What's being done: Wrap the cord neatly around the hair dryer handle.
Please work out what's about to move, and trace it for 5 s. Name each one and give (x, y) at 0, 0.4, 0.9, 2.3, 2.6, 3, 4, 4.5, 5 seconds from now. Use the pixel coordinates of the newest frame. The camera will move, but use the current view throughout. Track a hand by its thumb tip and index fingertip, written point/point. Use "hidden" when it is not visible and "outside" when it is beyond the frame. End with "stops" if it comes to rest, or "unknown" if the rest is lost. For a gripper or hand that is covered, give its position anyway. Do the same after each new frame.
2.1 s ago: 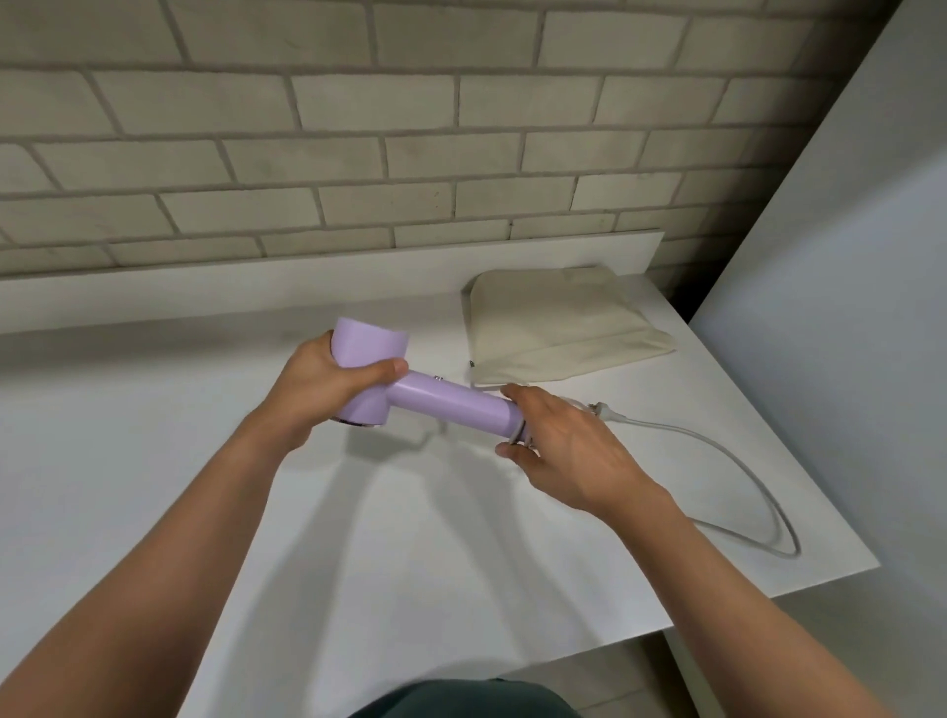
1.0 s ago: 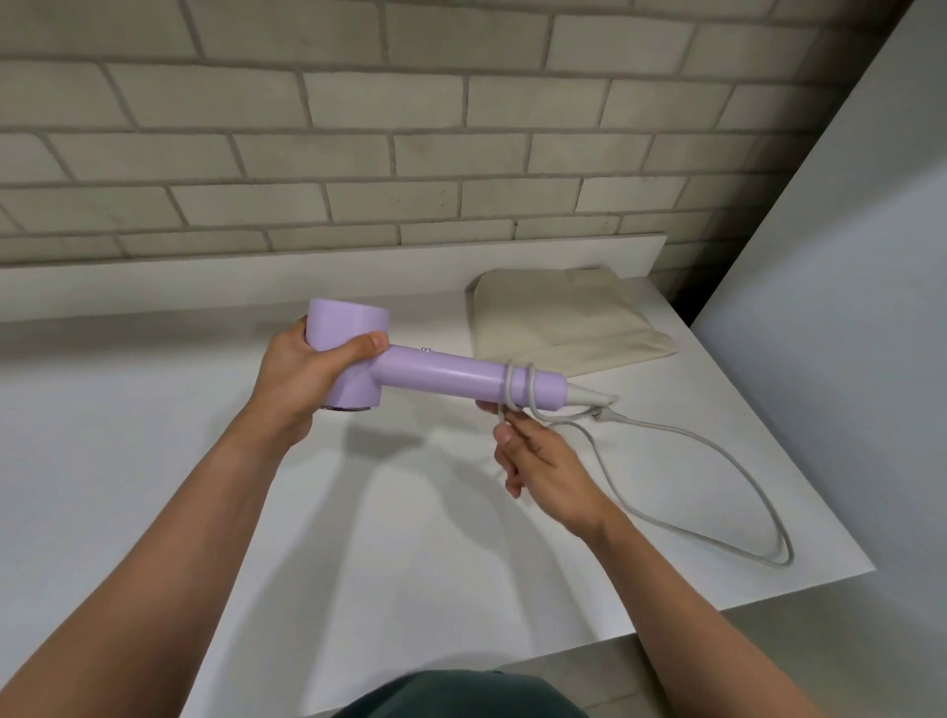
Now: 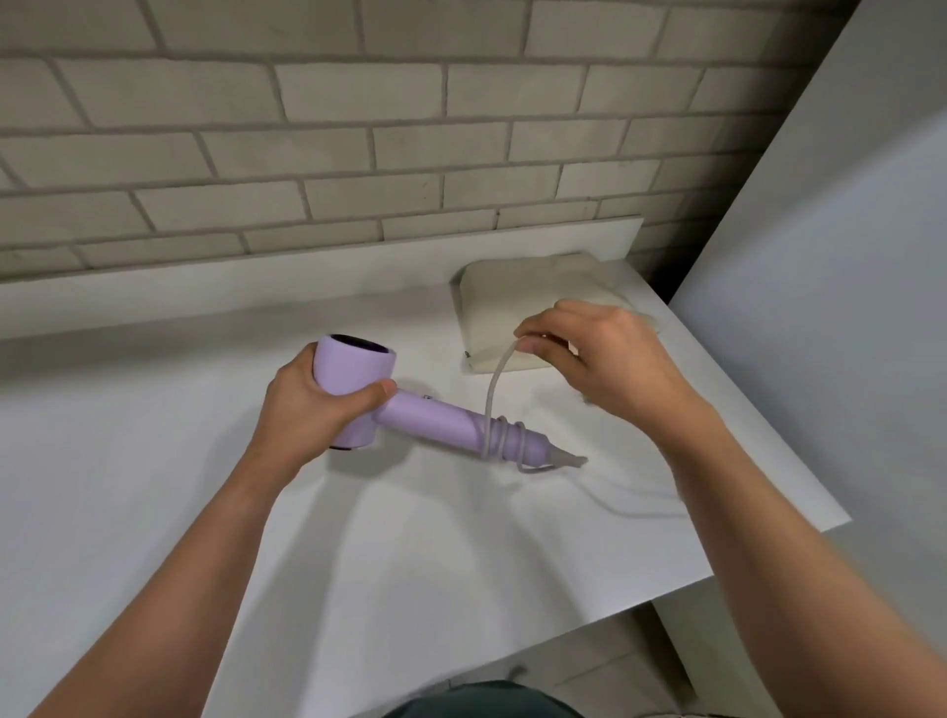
purple hair dryer with gray cord: (419, 417) (445, 420) (425, 373) (448, 445) (453, 434) (427, 359) (425, 370) (464, 417) (487, 389)
left hand: (389, 383)/(352, 359) (394, 390)/(369, 366) (377, 348)/(341, 335) (411, 407)/(381, 367) (395, 397)/(371, 352) (363, 337)/(337, 321) (399, 341)/(344, 320) (426, 379)/(393, 338) (423, 351)/(394, 307)
right hand: (524, 339)/(521, 336) (535, 365)/(523, 360) (499, 435)/(477, 432) (542, 343)/(536, 342) (527, 360)/(521, 371) (478, 462)/(451, 448) (547, 384)/(539, 394) (537, 303)/(530, 305) (517, 357)/(512, 366)

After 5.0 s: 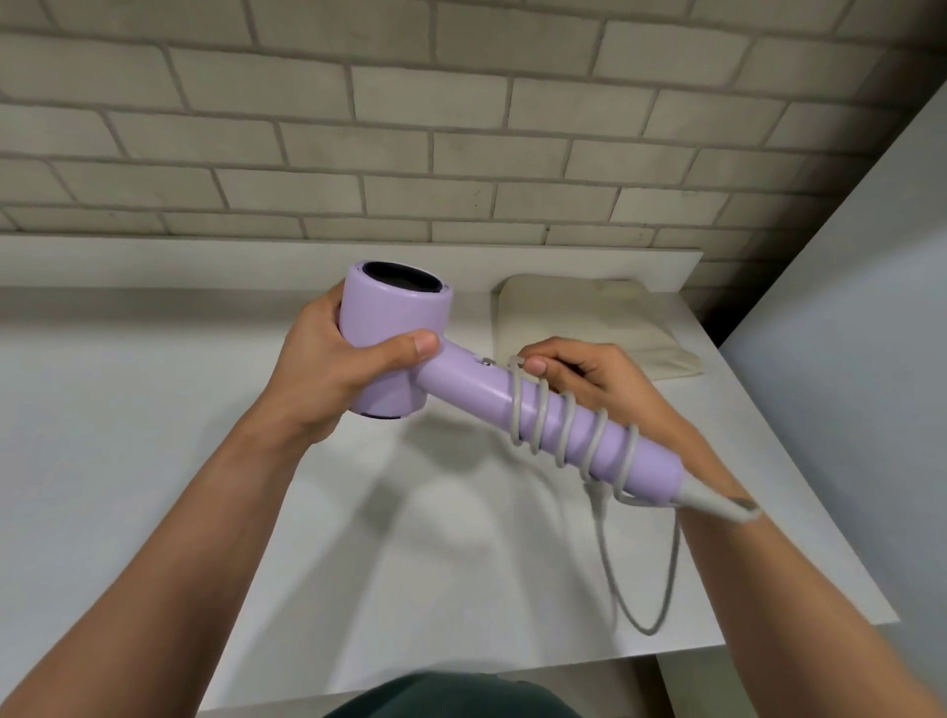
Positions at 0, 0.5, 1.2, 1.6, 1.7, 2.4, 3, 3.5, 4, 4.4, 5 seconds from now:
purple hair dryer with gray cord: (485, 391) (466, 336) (441, 363) (450, 381) (452, 389) (477, 421) (484, 354) (450, 342) (460, 388) (481, 413) (486, 337)
left hand: (424, 341)/(408, 297) (410, 296)/(382, 274) (407, 327)/(363, 311) (424, 346)/(383, 305) (426, 353)/(388, 309) (426, 364)/(418, 317) (426, 313)/(402, 300) (416, 308)/(368, 301) (441, 356)/(395, 308) (441, 367)/(418, 316) (406, 301)/(394, 290)
right hand: (528, 367)/(521, 376) (497, 399)/(472, 381) (505, 455)/(500, 463) (530, 380)/(521, 393) (527, 363)/(523, 373) (519, 355)/(505, 354) (497, 411)/(477, 392) (489, 443)/(470, 434) (542, 376)/(529, 383) (537, 315)/(525, 305) (474, 385)/(466, 409)

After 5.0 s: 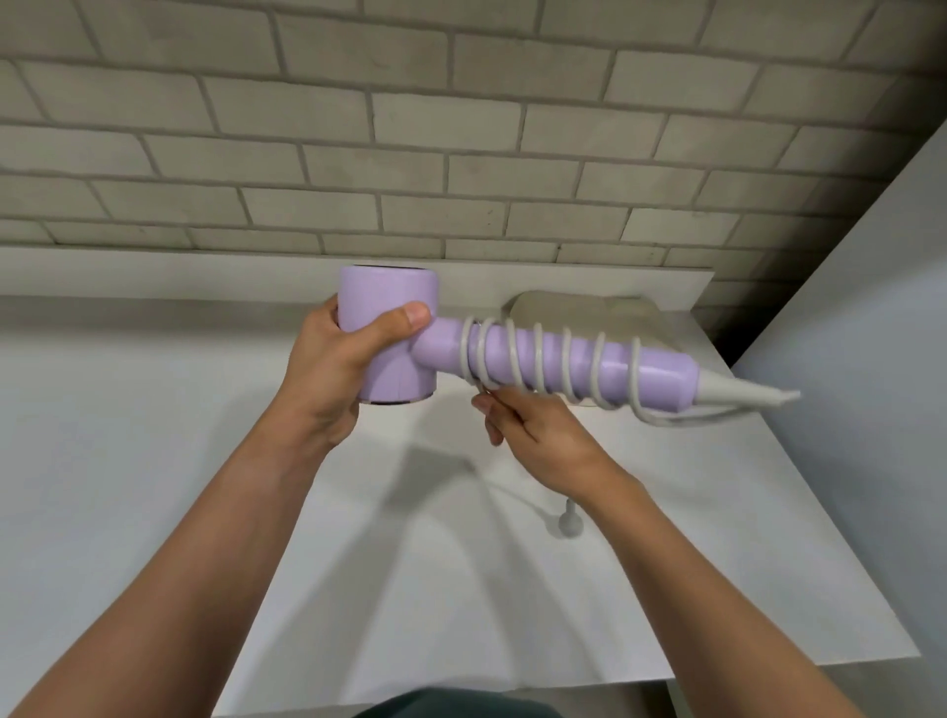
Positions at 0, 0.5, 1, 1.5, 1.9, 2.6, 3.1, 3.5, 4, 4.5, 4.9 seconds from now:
purple hair dryer with gray cord: (496, 352) (469, 339) (457, 394) (494, 444) (518, 428) (470, 364) (439, 407) (464, 425) (475, 429) (483, 433) (499, 426)
left hand: (419, 317)/(408, 305) (424, 305)/(384, 299) (451, 367)/(403, 326) (464, 398)/(444, 342) (452, 372)/(446, 346) (425, 329)/(393, 325) (443, 358)/(398, 365) (457, 361)/(421, 371) (464, 366)/(435, 377) (462, 375)/(444, 399) (437, 346)/(443, 389)
right hand: (484, 399)/(475, 423) (460, 440)/(444, 427) (514, 419)/(503, 422) (543, 350)/(534, 345) (533, 375)/(516, 363) (458, 454)/(441, 422) (472, 450)/(469, 455) (488, 400)/(480, 405) (493, 416)/(466, 390) (495, 460)/(470, 420) (493, 448)/(498, 411)

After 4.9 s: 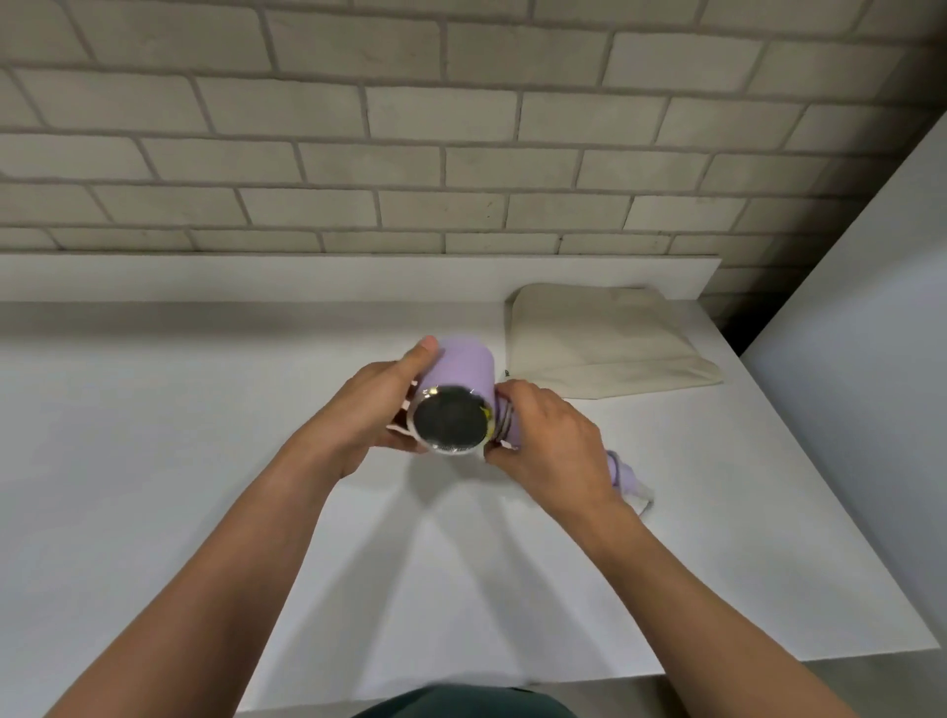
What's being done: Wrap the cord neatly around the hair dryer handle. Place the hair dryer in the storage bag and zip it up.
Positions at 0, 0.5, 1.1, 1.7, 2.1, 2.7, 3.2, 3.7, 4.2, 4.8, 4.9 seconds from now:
purple hair dryer with gray cord: (500, 422) (496, 429) (465, 459) (464, 448) stops
beige zippered storage bag: (604, 342) (604, 342) (604, 342) (604, 342) (604, 342) (604, 342) (604, 342) (607, 341) (649, 371) (654, 431) (653, 431)
left hand: (435, 342)/(443, 385) (471, 413)/(483, 398) (447, 432)/(452, 435) (446, 424)/(437, 424) (437, 435)/(426, 426) (436, 410)/(436, 383) (539, 375)/(559, 360) (527, 377)/(527, 367) (546, 385)/(547, 370) (531, 457)/(537, 443) (531, 459)/(537, 442)
right hand: (495, 444)/(500, 407) (487, 406)/(490, 392) (461, 427)/(457, 442) (460, 416)/(462, 443) (459, 417)/(482, 426) (565, 425)/(562, 418) (723, 376)/(717, 358) (699, 370)/(692, 360) (812, 428)/(806, 412) (807, 563)/(795, 542) (804, 572)/(791, 547)

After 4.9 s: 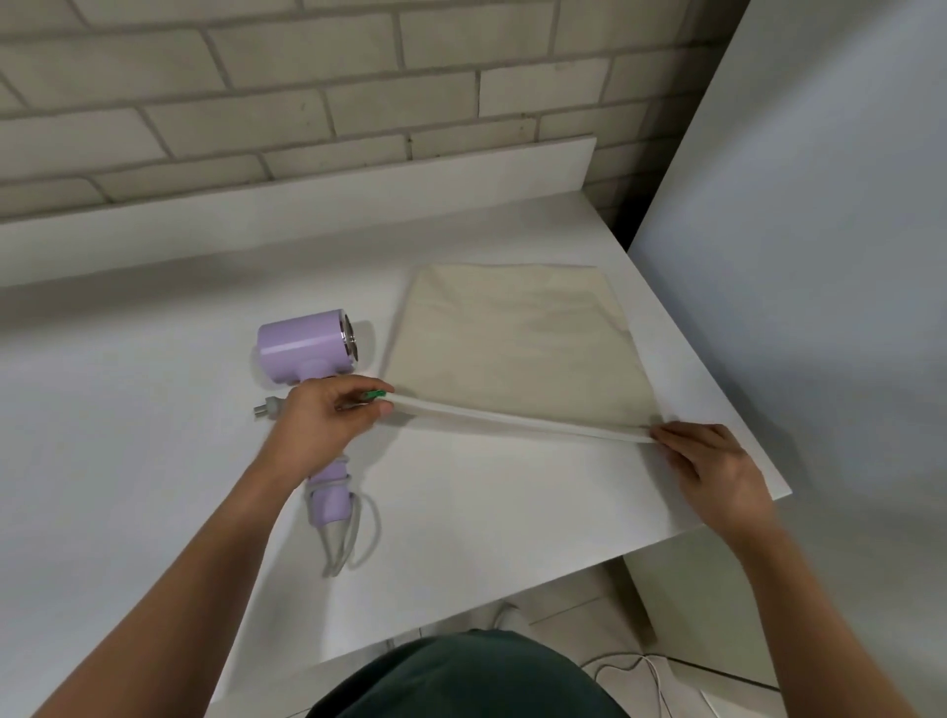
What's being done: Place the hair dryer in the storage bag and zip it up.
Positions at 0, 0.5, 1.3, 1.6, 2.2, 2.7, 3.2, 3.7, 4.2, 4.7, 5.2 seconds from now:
beige zippered storage bag: (519, 349) (520, 351) (521, 360) (520, 360) (505, 337) (495, 334) (496, 335) (499, 355) (495, 359) (481, 356) (483, 355)
left hand: (389, 407)/(391, 388) (408, 384)/(411, 369) (412, 394)/(421, 382) (410, 393)/(417, 388) (372, 366)/(376, 364) (348, 364)/(357, 364) (346, 367)/(352, 368) (380, 382)/(394, 365) (363, 385)/(377, 370) (418, 379)/(404, 368) (370, 362)/(379, 365)
right hand: (678, 453)/(666, 433) (412, 373)/(437, 420) (438, 389)/(439, 405) (475, 402)/(467, 412) (580, 390)/(567, 397) (640, 391)/(634, 397) (681, 403)/(676, 416) (558, 421)/(567, 390) (546, 425)/(532, 424) (559, 400)/(548, 380) (611, 366)/(585, 350)

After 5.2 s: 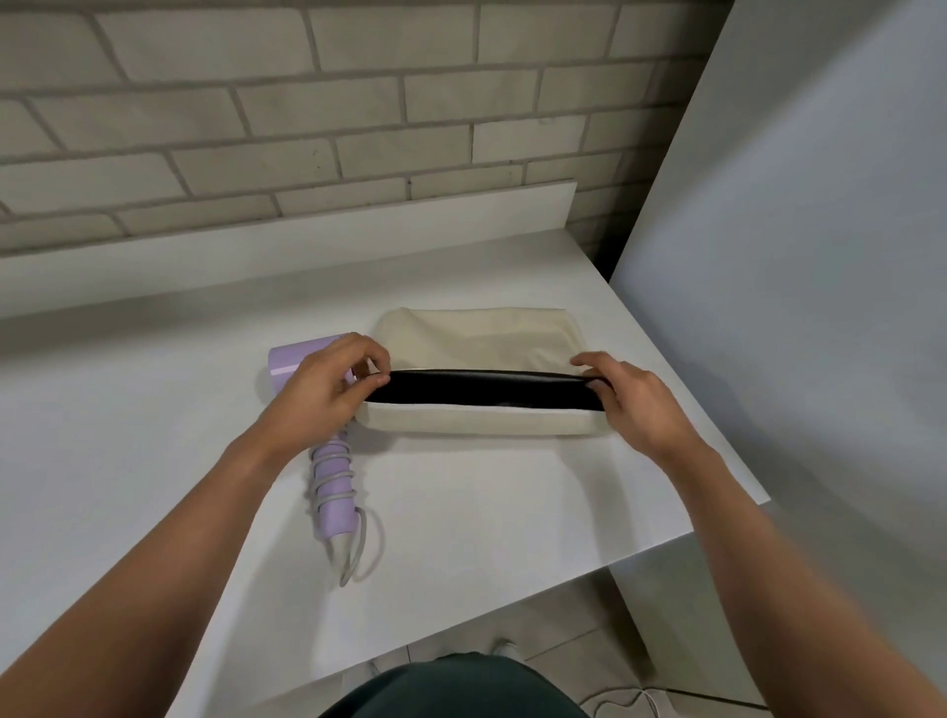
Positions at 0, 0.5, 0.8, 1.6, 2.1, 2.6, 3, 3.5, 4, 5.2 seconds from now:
purple hair dryer with gray cord: (329, 438) (329, 438) (329, 438) (322, 426) (328, 429) (382, 445) (410, 436) (478, 399) (462, 389) (428, 414)
beige zippered storage bag: (481, 373) (477, 370) (473, 370) (446, 355) (441, 346) (439, 348) (425, 351) (412, 353) (421, 364) (414, 373)
left hand: (377, 379)/(386, 381) (382, 383)/(400, 362) (372, 377)/(387, 348) (357, 306)/(376, 278) (355, 315)/(373, 274) (332, 341)/(364, 295) (319, 369)/(346, 311) (327, 387)/(351, 325) (366, 462)/(389, 398) (340, 465)/(361, 401)
right hand: (599, 382)/(574, 367) (594, 401)/(559, 379) (438, 440)/(427, 413) (292, 420)/(317, 415) (300, 429)/(315, 434) (371, 441)/(355, 467) (382, 423)/(380, 455) (463, 371)/(449, 393) (461, 352)/(462, 366) (425, 452)/(404, 421)

